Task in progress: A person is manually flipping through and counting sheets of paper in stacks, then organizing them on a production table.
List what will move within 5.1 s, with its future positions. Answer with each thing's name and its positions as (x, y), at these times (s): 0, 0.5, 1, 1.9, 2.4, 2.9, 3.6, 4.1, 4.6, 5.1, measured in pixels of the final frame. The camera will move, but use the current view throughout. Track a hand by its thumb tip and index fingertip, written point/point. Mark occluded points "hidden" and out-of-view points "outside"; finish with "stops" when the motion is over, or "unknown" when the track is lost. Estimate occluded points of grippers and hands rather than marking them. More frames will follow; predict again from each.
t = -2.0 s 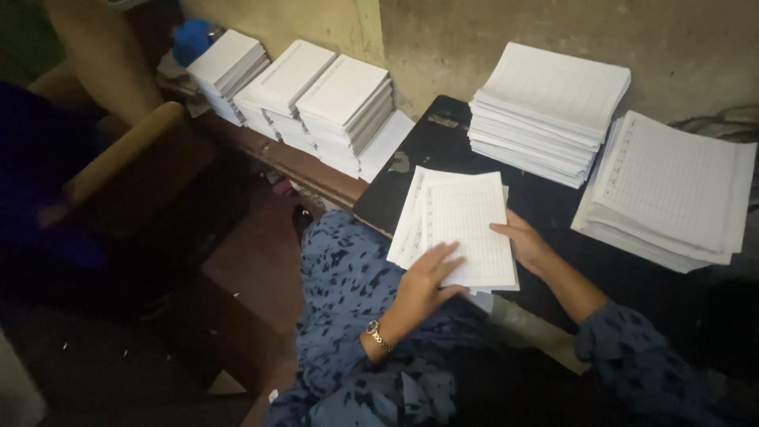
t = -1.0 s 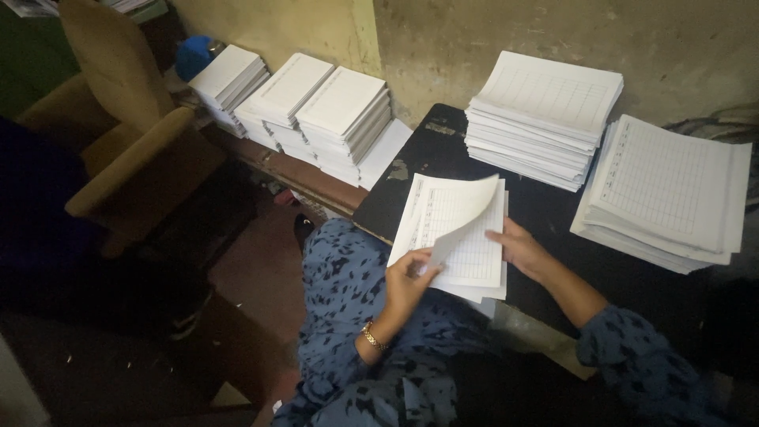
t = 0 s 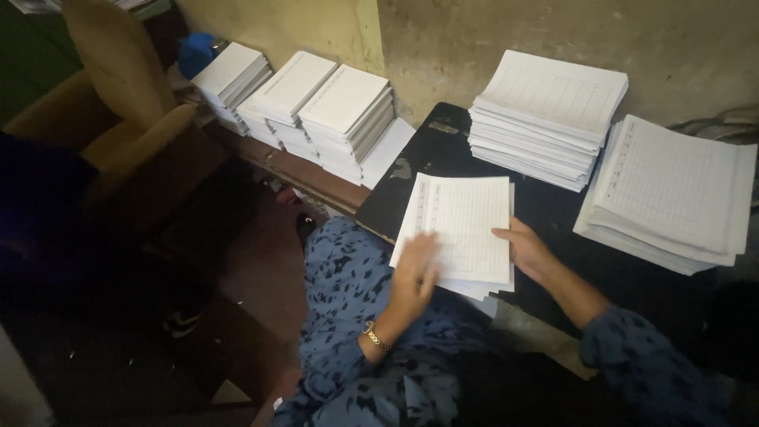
left hand: (437, 265)/(438, 240) (455, 275)/(458, 269) (450, 268)/(444, 258) (444, 273)/(450, 243) (428, 260)/(442, 239) (433, 261)/(444, 240) (453, 270)/(456, 261) (421, 258)/(419, 251) (417, 266)/(432, 232) (419, 270)/(412, 231)
right hand: (491, 229)/(493, 211) (504, 209)/(485, 214) (510, 206)/(485, 213) (484, 231)/(489, 209) (532, 211)/(535, 182) (495, 229)/(499, 209) (511, 208)/(500, 209) (504, 216)/(504, 212) (520, 217)/(521, 195) (503, 224)/(505, 201)

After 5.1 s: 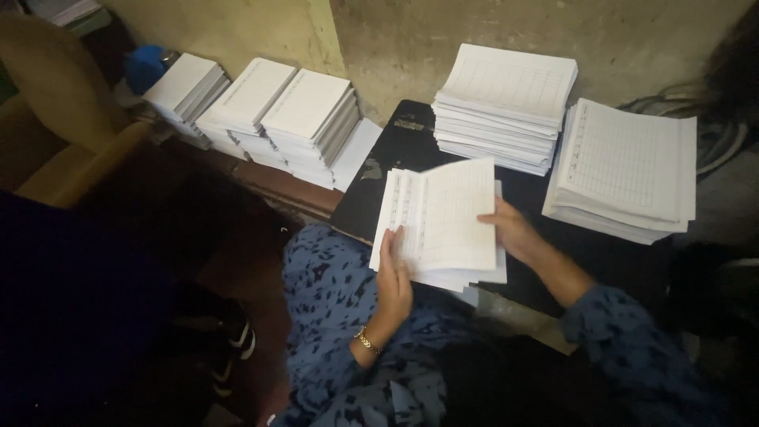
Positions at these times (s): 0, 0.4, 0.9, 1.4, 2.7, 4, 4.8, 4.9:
left hand: (398, 269)/(388, 231) (438, 273)/(437, 257) (430, 269)/(435, 261) (436, 264)/(414, 272) (444, 266)/(436, 262) (438, 258)/(427, 246) (431, 255)/(421, 248) (431, 257)/(421, 245)
right hand: (476, 215)/(476, 192) (467, 219)/(467, 199) (479, 197)/(468, 206) (485, 193)/(465, 204) (478, 201)/(466, 210) (466, 224)/(465, 209) stops

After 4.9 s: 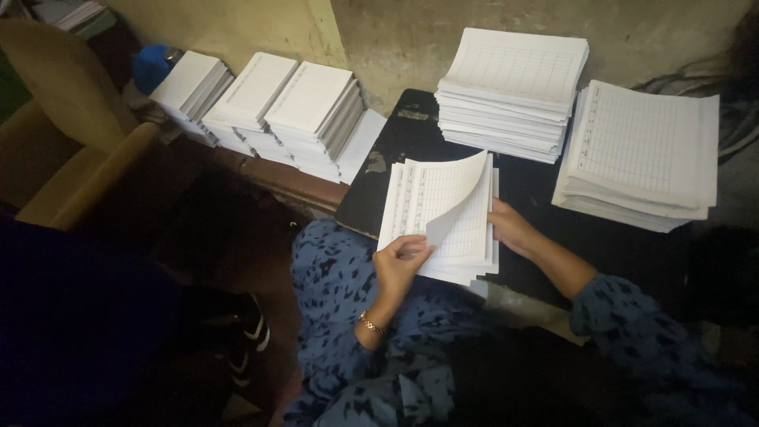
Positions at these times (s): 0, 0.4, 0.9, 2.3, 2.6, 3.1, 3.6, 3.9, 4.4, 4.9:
left hand: (435, 249)/(425, 237) (432, 259)/(439, 230) (393, 239)/(401, 237) (434, 250)/(430, 248) (400, 240)/(396, 247) (399, 248)/(409, 222) (434, 252)/(419, 220) (450, 266)/(453, 255) (444, 255)/(444, 252) (439, 247)/(409, 242)
right hand: (469, 213)/(469, 198) (468, 208)/(474, 190) (484, 202)/(489, 184) (472, 210)/(480, 191) (480, 207)/(485, 189) (498, 195)/(499, 176) (480, 206)/(482, 186) (479, 202)/(477, 190) (490, 182)/(471, 189) (499, 180)/(470, 188)

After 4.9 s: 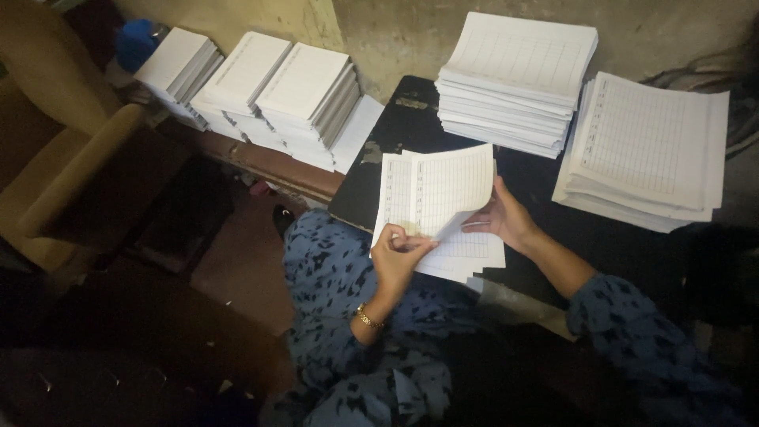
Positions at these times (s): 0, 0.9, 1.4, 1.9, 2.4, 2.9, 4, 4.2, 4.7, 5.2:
left hand: (438, 242)/(407, 237) (386, 239)/(393, 224) (404, 254)/(399, 213) (433, 255)/(438, 246) (440, 256)/(438, 253) (420, 237)/(407, 237) (439, 256)/(422, 222) (448, 267)/(449, 249) (430, 257)/(434, 253) (423, 247)/(411, 231)
right hand: (502, 174)/(470, 181) (503, 195)/(501, 173) (480, 208)/(478, 184) (484, 184)/(471, 182) (493, 175)/(470, 185) (481, 189)/(478, 186) (468, 199)/(472, 188) (472, 195)/(474, 185) (495, 175)/(470, 182) (486, 189)/(506, 162)

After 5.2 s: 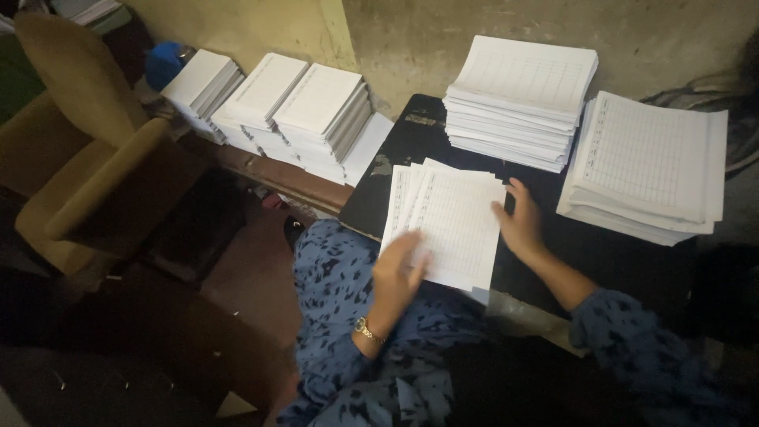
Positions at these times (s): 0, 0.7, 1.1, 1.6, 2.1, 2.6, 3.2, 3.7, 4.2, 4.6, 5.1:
bundle of white printed ledger sheets: (446, 224) (455, 227) (466, 207) (480, 187) stops
left hand: (431, 255)/(420, 240) (433, 216)/(423, 210) (429, 202)/(419, 197) (451, 205)/(407, 145) (465, 214)/(423, 160) (454, 201)/(429, 172) (452, 204)/(436, 179) (452, 202)/(433, 178) (452, 201)/(434, 177) (441, 205)/(431, 183) (433, 215)/(429, 204)
right hand: (493, 202)/(513, 177) (471, 229)/(494, 186) (482, 208)/(506, 191) (516, 191)/(542, 158) (520, 206)/(541, 171) (508, 213)/(524, 185) (518, 207)/(562, 163) (507, 203)/(525, 160) (516, 185)/(607, 132) (499, 188)/(514, 193) (504, 190)/(515, 188)

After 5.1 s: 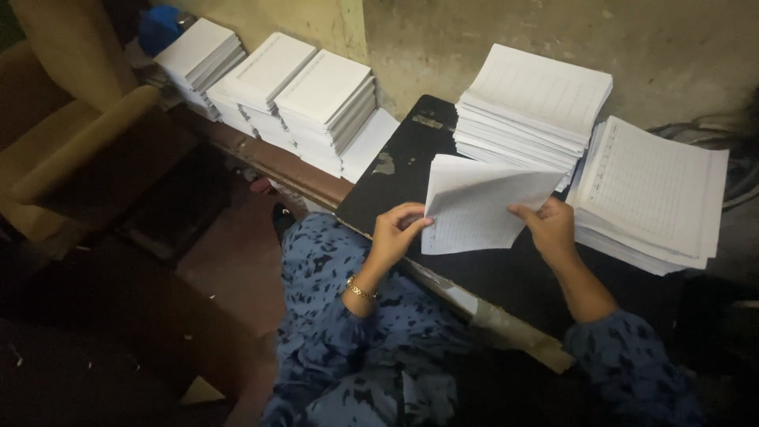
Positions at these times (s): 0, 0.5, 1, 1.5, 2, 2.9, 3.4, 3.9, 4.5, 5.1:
bundle of white printed ledger sheets: (484, 204) (480, 201) (422, 212) (399, 236) (355, 209) (424, 311) (477, 267) (426, 304) (365, 283) (406, 260)
left hand: (435, 222)/(432, 210) (422, 212)/(421, 208) (417, 196)/(418, 203) (403, 217)/(403, 218) (353, 210)/(354, 202) (377, 290)/(372, 306) (316, 256)/(304, 224) (390, 295)/(390, 314) (312, 272)/(322, 278) (364, 234)/(361, 244)
right hand: (508, 205)/(519, 203) (511, 207)/(515, 208) (432, 232)/(434, 198) (441, 243)/(444, 235) (476, 244)/(482, 207) (462, 322)/(455, 298) (521, 282)/(508, 276) (441, 306)/(437, 304) (523, 292)/(501, 277) (472, 263)/(464, 224)

